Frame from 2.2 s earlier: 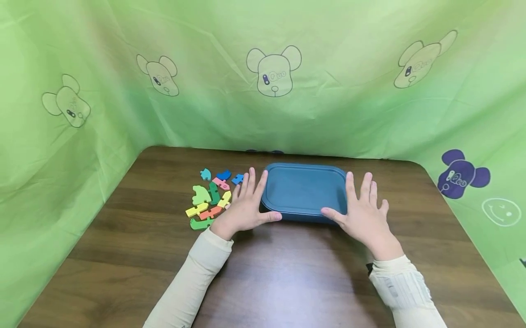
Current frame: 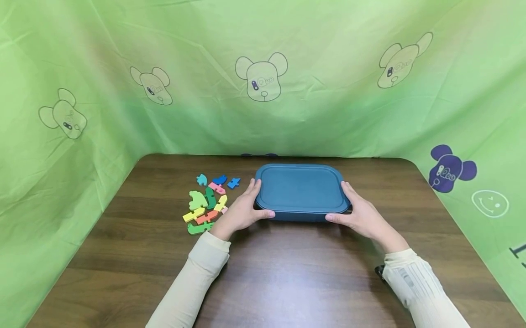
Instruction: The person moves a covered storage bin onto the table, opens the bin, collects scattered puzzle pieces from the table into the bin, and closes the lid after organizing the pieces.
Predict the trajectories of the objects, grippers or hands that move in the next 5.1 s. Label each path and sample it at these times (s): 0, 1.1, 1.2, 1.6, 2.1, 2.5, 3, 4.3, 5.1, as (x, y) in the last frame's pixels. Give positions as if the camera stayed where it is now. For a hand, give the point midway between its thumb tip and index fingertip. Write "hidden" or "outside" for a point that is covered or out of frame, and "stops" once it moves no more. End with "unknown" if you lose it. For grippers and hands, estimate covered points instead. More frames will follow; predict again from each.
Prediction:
blue plastic lid: (300, 189) (316, 184) (320, 185) (343, 187) (376, 196) (386, 200) (412, 206) (393, 215) (388, 214)
left hand: (281, 195) (295, 190) (299, 190) (318, 192) (347, 199) (358, 203) (384, 212) (377, 227) (374, 224)
right hand: (349, 198) (367, 194) (372, 195) (396, 199) (431, 208) (443, 213) (474, 222) (450, 224) (442, 229)

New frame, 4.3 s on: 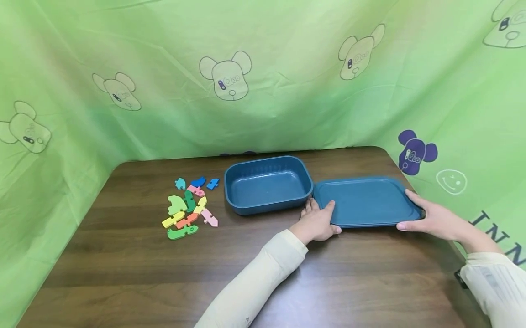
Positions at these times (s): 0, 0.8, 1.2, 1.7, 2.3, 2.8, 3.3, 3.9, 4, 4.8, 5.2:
yellow puzzle piece: (173, 219) (173, 219) (173, 219) (173, 219) (173, 219) (173, 219) (173, 216) (166, 216) (165, 215) (163, 210) (168, 197)
left hand: (351, 214) (349, 211) (343, 219) (310, 229) (245, 205) (183, 205) (179, 222) (170, 214) (167, 216) (172, 212) (177, 199)
right hand: (416, 205) (410, 210) (396, 205) (328, 184) (309, 181) (308, 187) unknown

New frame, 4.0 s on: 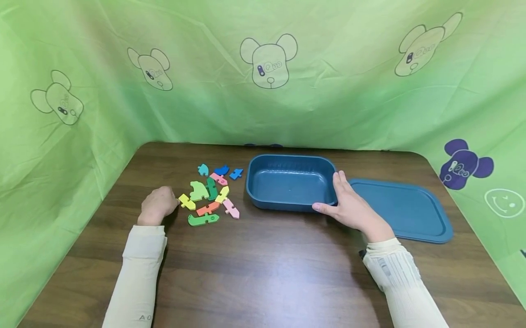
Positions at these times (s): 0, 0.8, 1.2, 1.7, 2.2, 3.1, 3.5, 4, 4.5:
yellow puzzle piece: (187, 202) (186, 197) (192, 184) (217, 175) (247, 161) (301, 141) (315, 144) (321, 169) (324, 177)
left hand: (189, 203) (194, 200) (201, 188) (225, 179) (255, 164) (307, 144) (322, 146) (328, 170) (331, 179)

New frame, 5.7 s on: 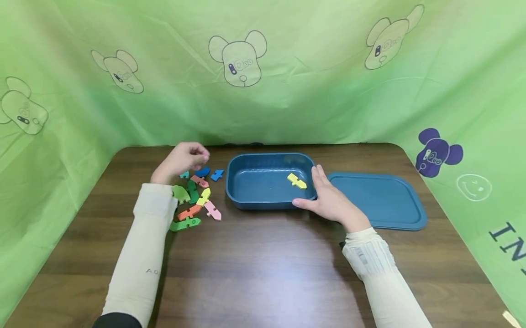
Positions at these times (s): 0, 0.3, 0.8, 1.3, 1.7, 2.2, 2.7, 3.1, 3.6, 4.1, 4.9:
turquoise puzzle piece: (184, 175) (184, 175) (183, 174) (183, 170) (191, 162) (222, 153) (256, 151) (273, 143) (287, 144) (292, 152) (279, 177)
left hand: (222, 157) (196, 172) (192, 173) (191, 171) (197, 163) (228, 154) (261, 151) (278, 144) (292, 144) (298, 152) (293, 160)

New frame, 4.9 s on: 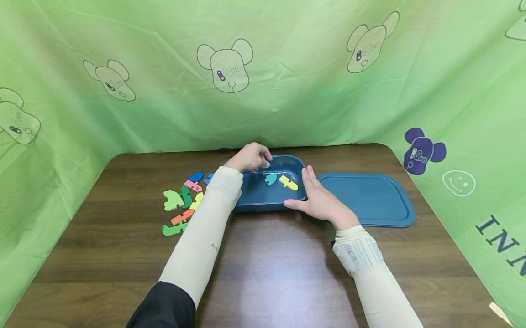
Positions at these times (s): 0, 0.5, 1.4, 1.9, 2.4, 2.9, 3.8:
small blue puzzle piece: (208, 179) (208, 179) (208, 179) (210, 178) (209, 168) (206, 163) (214, 157)
left hand: (284, 162) (271, 128) (224, 170) (221, 185) (219, 171) (217, 164) (225, 158)

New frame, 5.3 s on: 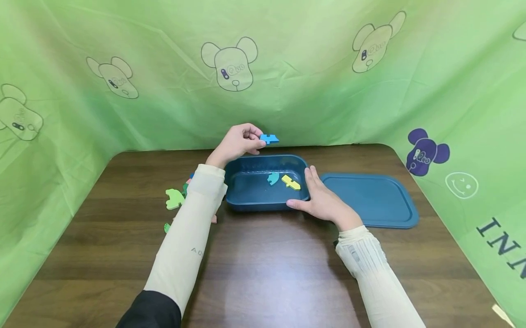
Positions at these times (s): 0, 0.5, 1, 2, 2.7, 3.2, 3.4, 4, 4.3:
small blue puzzle piece: (270, 138) (286, 150) (288, 172) (285, 191) (280, 194) stops
left hand: (278, 141) (294, 152) (295, 171) (296, 180) (265, 143) (203, 175) (189, 195) (185, 232) (187, 234)

